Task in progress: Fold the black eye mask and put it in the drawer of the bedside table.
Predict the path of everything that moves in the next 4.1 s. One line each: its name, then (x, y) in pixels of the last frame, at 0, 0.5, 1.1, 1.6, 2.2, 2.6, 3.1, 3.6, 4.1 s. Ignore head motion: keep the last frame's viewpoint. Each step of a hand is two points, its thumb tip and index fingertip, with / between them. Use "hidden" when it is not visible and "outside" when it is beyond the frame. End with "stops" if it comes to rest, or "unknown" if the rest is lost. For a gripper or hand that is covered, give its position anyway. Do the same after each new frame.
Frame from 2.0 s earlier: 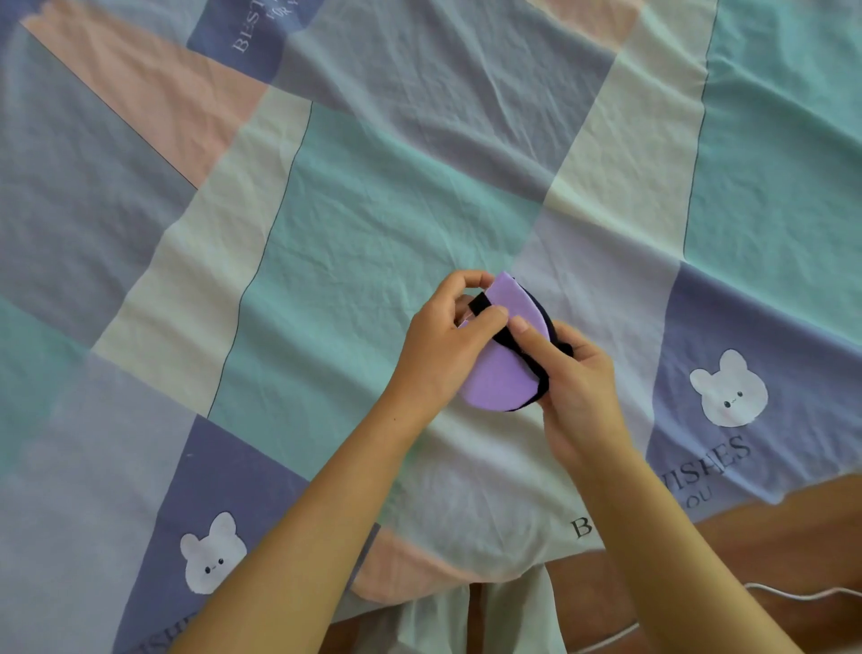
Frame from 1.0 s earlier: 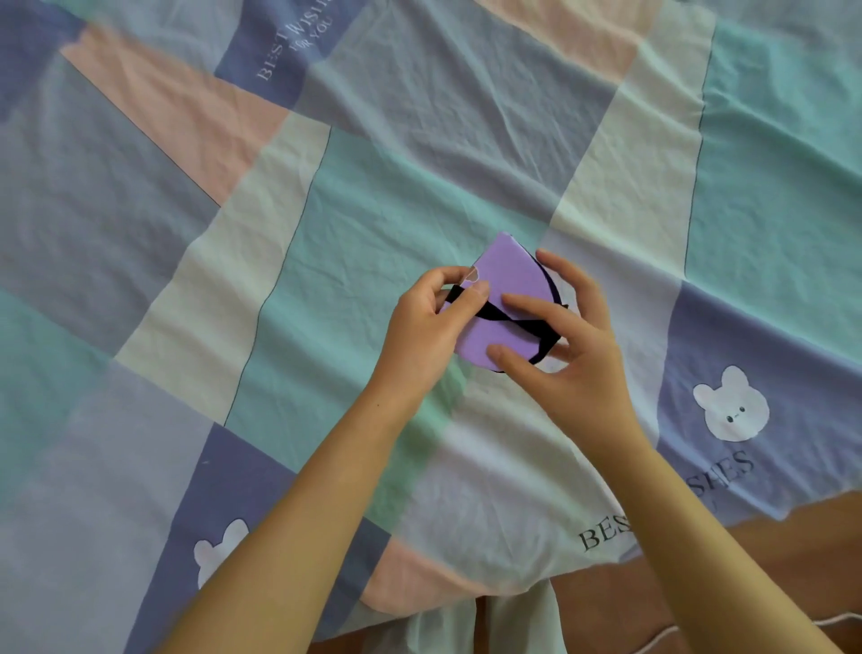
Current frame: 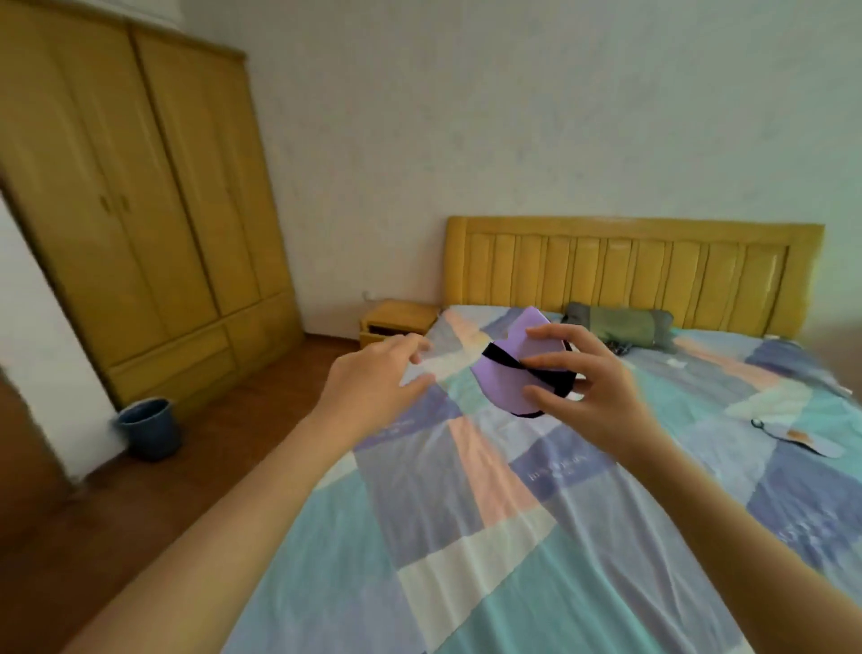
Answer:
purple eye mask with black strap: (520, 364) outside outside outside (106, 239) (196, 213) (270, 218) (347, 247) (370, 306)
left hand: (436, 370)/(433, 347) outside outside outside (119, 249)/(126, 246) (202, 224)/(206, 224) (277, 226)/(280, 228) (346, 256)/(348, 257) (367, 309)/(370, 307)
right hand: (528, 392)/(519, 367) (36, 333)/(4, 307) outside outside (139, 257)/(135, 248) (219, 227)/(217, 221) (285, 231)/(285, 226) (354, 259)/(354, 255) (372, 314)/(373, 309)

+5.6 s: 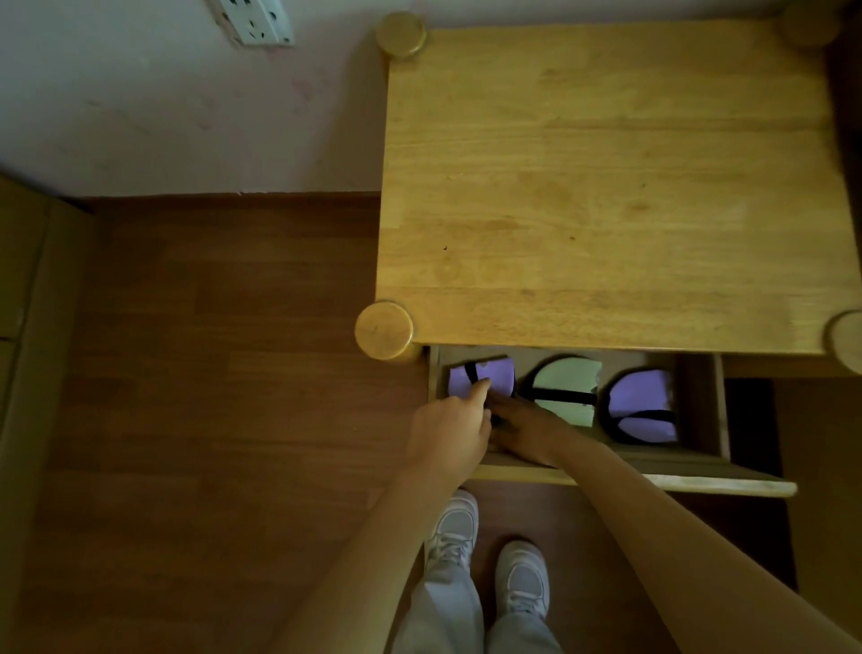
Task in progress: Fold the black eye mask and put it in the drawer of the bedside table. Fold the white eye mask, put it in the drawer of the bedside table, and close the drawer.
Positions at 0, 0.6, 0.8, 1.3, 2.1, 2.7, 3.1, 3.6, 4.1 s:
purple eye mask with black strap: (482, 382) (477, 381) (472, 381) (558, 485) hidden hidden hidden hidden hidden
left hand: (490, 397)/(490, 359) (490, 413)/(482, 397) (485, 411)/(477, 402) (689, 317)/(664, 248) unknown
right hand: (477, 427)/(470, 398) (500, 397)/(492, 376) (494, 392)/(483, 379) (820, 389)/(762, 330) unknown

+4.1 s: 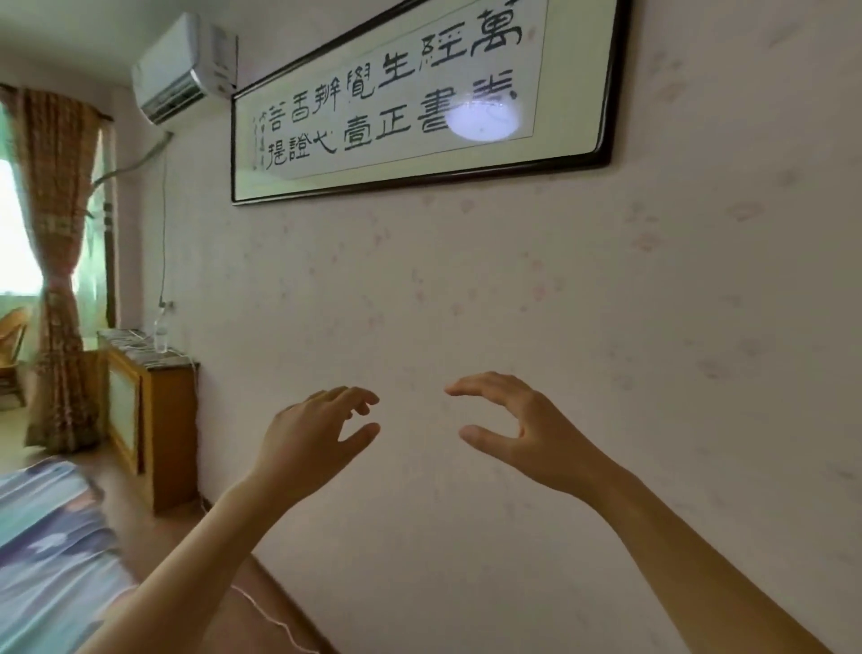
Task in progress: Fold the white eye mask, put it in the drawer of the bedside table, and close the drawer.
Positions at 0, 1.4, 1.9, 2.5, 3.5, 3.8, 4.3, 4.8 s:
left hand: (380, 423)/(379, 394) (193, 348)/(187, 344) (129, 337)/(127, 336) (53, 324)/(50, 322) outside outside outside outside
right hand: (457, 427)/(441, 389) (231, 343)/(220, 336) (174, 330)/(163, 325) (103, 318)/(94, 316) outside outside outside outside

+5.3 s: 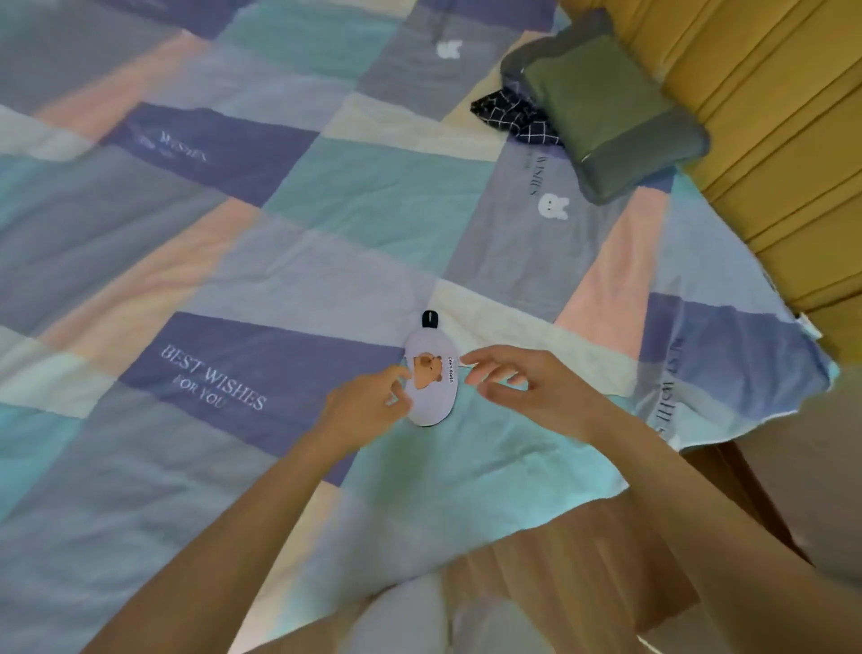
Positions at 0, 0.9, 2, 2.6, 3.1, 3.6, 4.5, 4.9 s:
white eye mask with orange cartoon print: (430, 373) (441, 348) (428, 356) (419, 354) (444, 361) (462, 376) (447, 348) (437, 316)
left hand: (413, 398)/(413, 381) (446, 342)/(432, 339) (426, 349)/(421, 353) (414, 352)/(409, 352) (448, 359)/(443, 342) (464, 375)/(467, 366) (436, 334)/(429, 330) (418, 290)/(416, 281)
right hand: (481, 388)/(463, 371) (463, 346)/(459, 339) (513, 303)/(481, 299) (468, 350)/(467, 323) (454, 384)/(453, 341) (463, 381)/(457, 357) (455, 363)/(455, 323) (435, 325)/(427, 293)

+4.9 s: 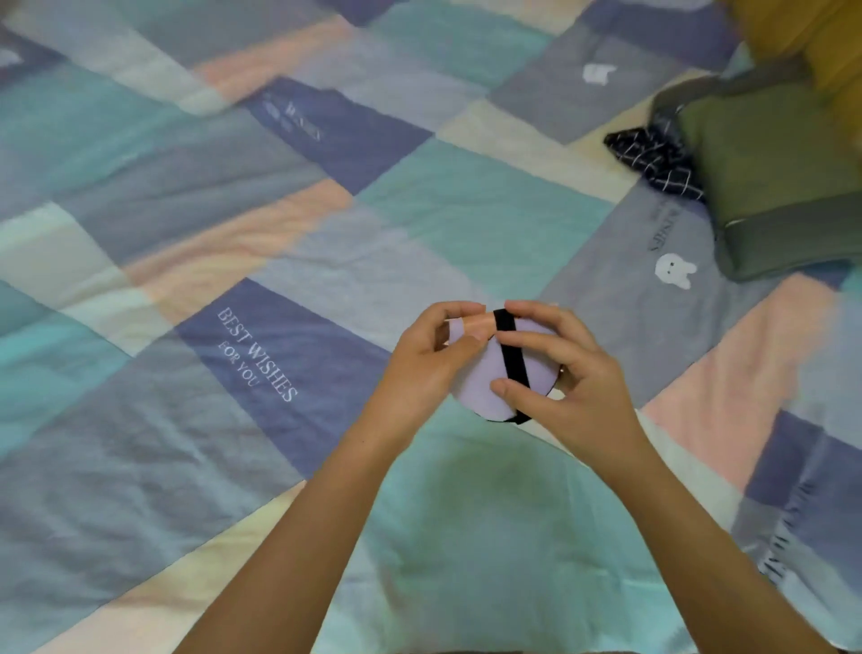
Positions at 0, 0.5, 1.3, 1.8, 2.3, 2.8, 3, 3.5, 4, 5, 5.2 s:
white eye mask with orange cartoon print: (502, 365) hidden hidden hidden hidden hidden hidden hidden hidden outside outside

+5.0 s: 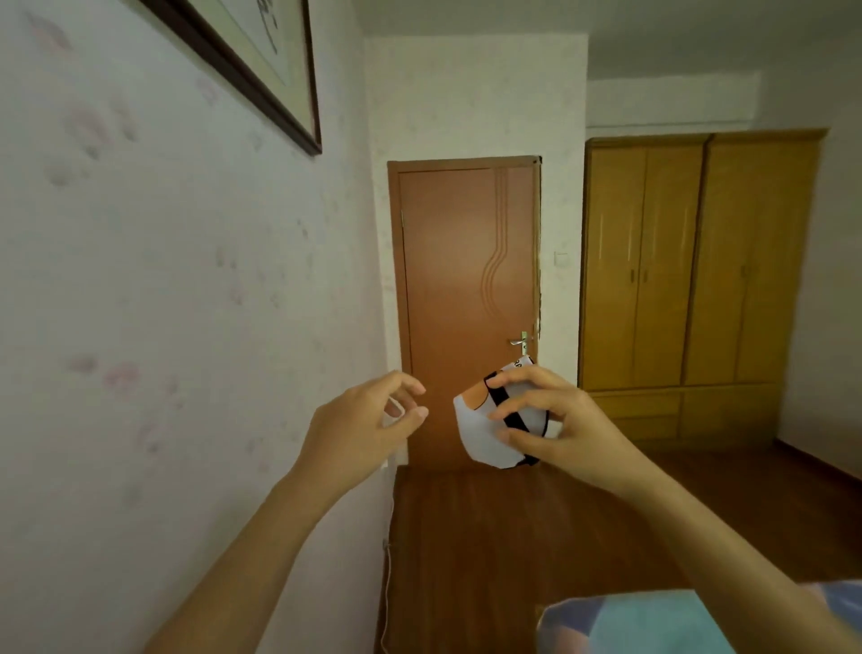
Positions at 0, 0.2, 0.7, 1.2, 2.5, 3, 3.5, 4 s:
white eye mask with orange cartoon print: (501, 417) (479, 360) (472, 308) (506, 298) (730, 333) (806, 345) outside outside
left hand: (428, 406)/(428, 392) (407, 365)/(408, 357) (430, 321)/(432, 318) (484, 302)/(484, 301) (712, 329)/(716, 329) (807, 340)/(814, 343) outside outside
right hand: (497, 434)/(487, 421) (477, 373)/(470, 365) (471, 314)/(467, 309) (505, 303)/(503, 299) (729, 336)/(728, 332) (806, 347)/(804, 344) outside outside

